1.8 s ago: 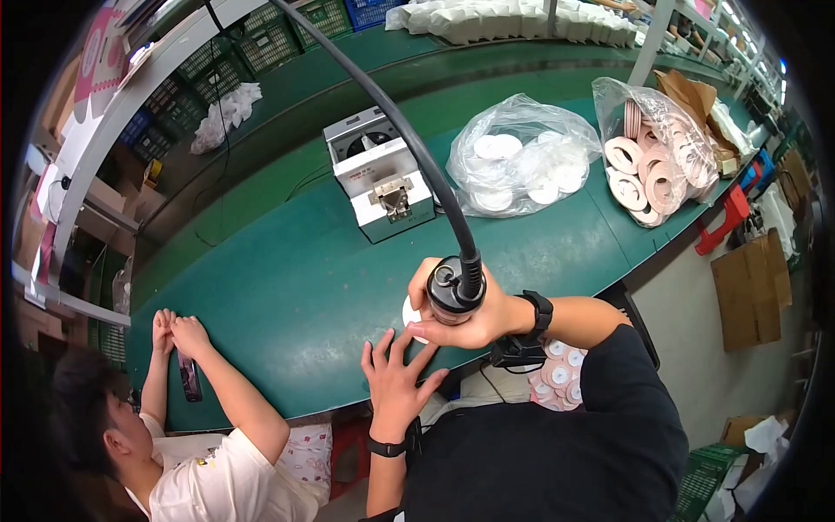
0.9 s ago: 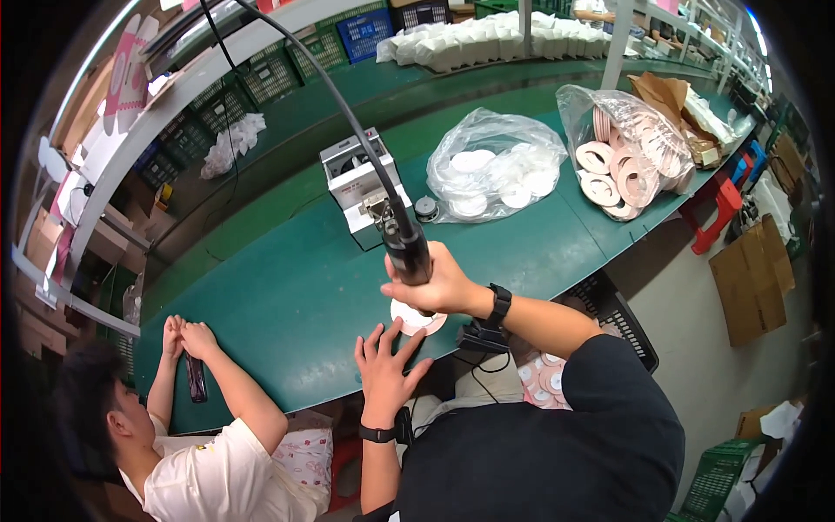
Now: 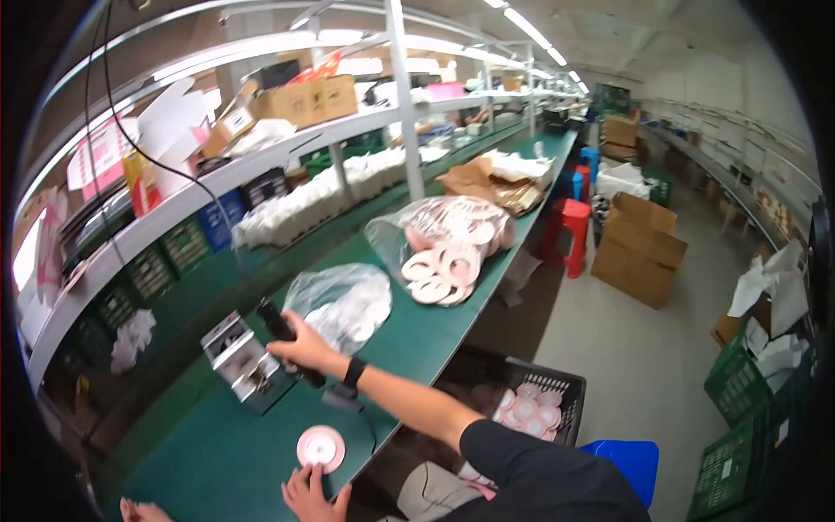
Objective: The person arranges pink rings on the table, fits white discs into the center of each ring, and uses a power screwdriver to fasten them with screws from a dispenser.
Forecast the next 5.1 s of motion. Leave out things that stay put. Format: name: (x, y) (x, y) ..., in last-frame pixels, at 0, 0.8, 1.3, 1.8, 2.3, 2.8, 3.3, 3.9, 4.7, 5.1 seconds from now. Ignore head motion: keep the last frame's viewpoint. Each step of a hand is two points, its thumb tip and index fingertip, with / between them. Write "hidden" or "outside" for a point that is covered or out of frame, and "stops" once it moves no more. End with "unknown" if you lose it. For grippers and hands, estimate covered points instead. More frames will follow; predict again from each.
assembled pink ring with white disc: (320, 449) (364, 461) (482, 357) hidden hidden hidden hidden hidden hidden hidden
stack of pink rings: hidden hidden hidden (462, 256) (454, 239) (381, 399) (385, 395) (366, 411) (412, 358) (399, 408)
pink ring: hidden hidden hidden hidden hidden hidden (336, 454) (300, 486) (269, 479) (269, 479)
pink ring: hidden hidden hidden hidden hidden hidden hidden hidden (333, 444) (306, 440)
left hand: (349, 490)/(322, 471) (378, 494)/(356, 475) (343, 498)/(329, 486) (340, 493)/(327, 482) (341, 488)/(328, 479) (353, 497)/(322, 477) (362, 490)/(329, 469) (312, 510)/(306, 518) (382, 474)/(372, 460) (340, 474)/(338, 463)
right hand: (268, 350)/(275, 318) (389, 487)/(358, 471) (473, 323)/(461, 313) (472, 260)/(453, 240) (460, 237)/(453, 222) (383, 388)/(366, 381) (382, 383)/(372, 374) (366, 402)/(353, 395) (408, 346)/(397, 336) (395, 393)/(381, 386)

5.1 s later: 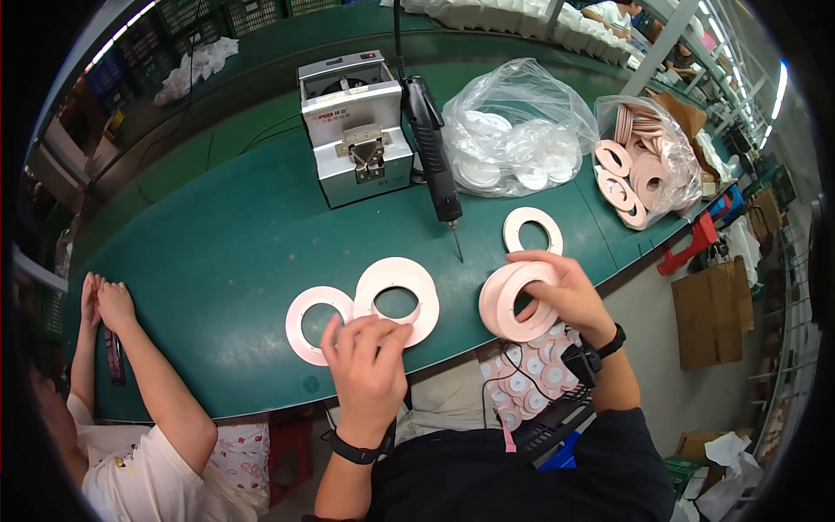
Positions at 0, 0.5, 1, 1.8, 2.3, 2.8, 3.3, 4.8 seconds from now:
stack of pink rings: (519, 300) (492, 289) (415, 205) hidden hidden hidden hidden hidden
pink ring: (394, 295) (323, 314) (321, 257) (318, 252) stops
pink ring: hidden hidden (393, 217) (401, 225) (397, 224) (392, 225) (378, 230) (391, 226)
pink ring: hidden hidden hidden (454, 369) (413, 243) (418, 258) (392, 245) (275, 189)
left hand: (395, 345)/(405, 332) (337, 339)/(326, 324) (329, 283)/(318, 271) (358, 305)/(349, 270) (396, 344)/(379, 303) (401, 348)/(379, 306) (393, 355)/(371, 313) (402, 345)/(380, 306)
right hand: (530, 281)/(514, 259) (514, 276)/(489, 248) (409, 198)/(393, 174) (451, 338)/(413, 336) (405, 221)/(387, 203) (404, 245)/(391, 218) (386, 223)/(386, 218) (277, 180)/(279, 156)

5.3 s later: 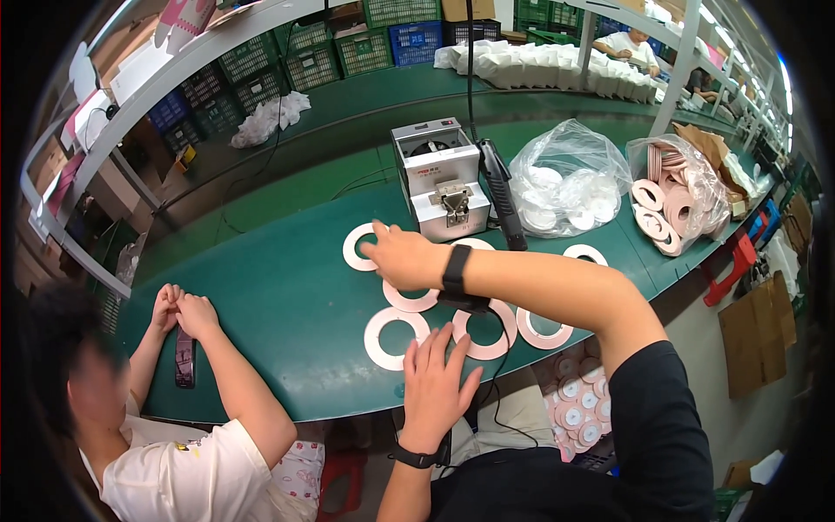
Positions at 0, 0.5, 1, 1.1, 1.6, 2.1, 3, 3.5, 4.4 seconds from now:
pink ring: (397, 338) (400, 345) (382, 328) stops
pink ring: (484, 328) (484, 328) (484, 328) (484, 328) (474, 344) (458, 345) (440, 339) stops
pink ring: (410, 288) (376, 283) (378, 269) stops
pink ring: hidden hidden hidden hidden (586, 267) (586, 267) (567, 292) stops
pink ring: (544, 321) (544, 321) (544, 321) (544, 321) (544, 315) (516, 328) (505, 332) stops
pink ring: (368, 247) (368, 223) stops
left hand: (476, 372)/(465, 338) (447, 386)/(434, 356) (427, 373)/(415, 344) (432, 373)/(419, 342) (463, 375)/(457, 361) (480, 378)/(462, 344) (469, 388)/(466, 356) (468, 388)/(465, 357) (473, 381)/(468, 350)
right hand: (389, 270)/(379, 251) (385, 306)/(361, 284) (419, 326)/(401, 292) (479, 334)/(464, 302) (542, 365)/(536, 317) (512, 387)/(503, 337) (565, 334)/(565, 303) (586, 302)/(583, 280) (583, 309)/(589, 274)

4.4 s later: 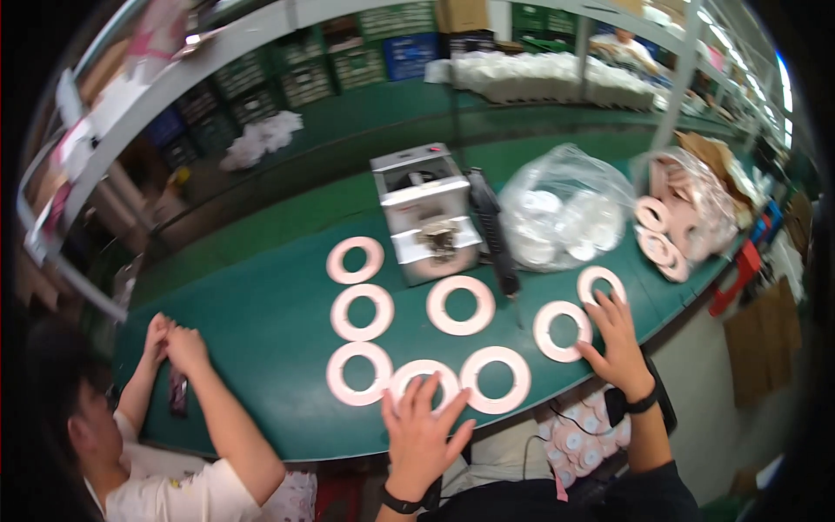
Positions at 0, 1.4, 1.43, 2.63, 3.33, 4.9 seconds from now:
right hand: (584, 345)/(592, 308) (577, 212)/(578, 201) (569, 206)/(568, 198) (512, 224)/(516, 195) (505, 215)/(499, 208) (513, 384)/(508, 352)

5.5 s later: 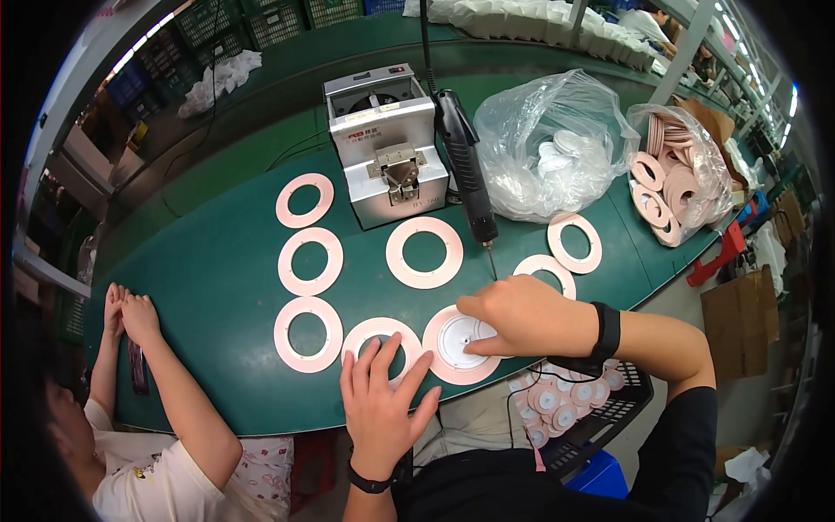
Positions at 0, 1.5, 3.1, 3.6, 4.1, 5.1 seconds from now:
pink ring: (574, 243) (574, 243) (573, 244) (571, 242) (590, 264) (591, 266)
white disc: hidden hidden (600, 257) (580, 227) (601, 232) (594, 262)
left hand: (434, 391)/(429, 358) (469, 374)/(446, 335) unknown
right hand: (472, 349)/(480, 317) (538, 272)/(553, 243) (571, 239)/(575, 225) (577, 248)/(584, 223) (598, 257)/(604, 229) (601, 285)/(591, 259)

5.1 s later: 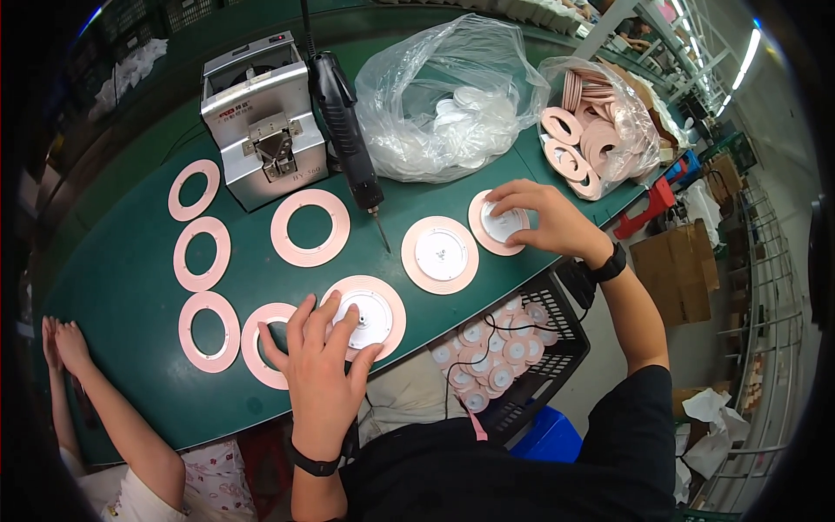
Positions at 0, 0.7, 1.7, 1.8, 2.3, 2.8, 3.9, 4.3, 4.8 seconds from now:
handful of white discs: hidden hidden (447, 121) (447, 121) (444, 126) (453, 130) (473, 213) (422, 330) (462, 323)
white disc: hidden hidden hidden hidden hidden hidden hidden (284, 362) (286, 337)
left hand: (376, 350)/(353, 316) (361, 379)/(341, 346) (323, 374)/(301, 360) (323, 372)/(300, 359) (326, 373)/(304, 361) (326, 372)/(303, 360) (334, 392)/(310, 371) (300, 389)/(288, 368) (303, 367)/(271, 328)
right hand: (512, 243)/(498, 217) (551, 156)/(562, 134) (460, 141)/(445, 101) (459, 141)/(438, 101) (458, 142)/(439, 110) (459, 142)/(450, 111) (454, 257)/(453, 227) (393, 358)/(394, 330) (465, 335)/(455, 306)

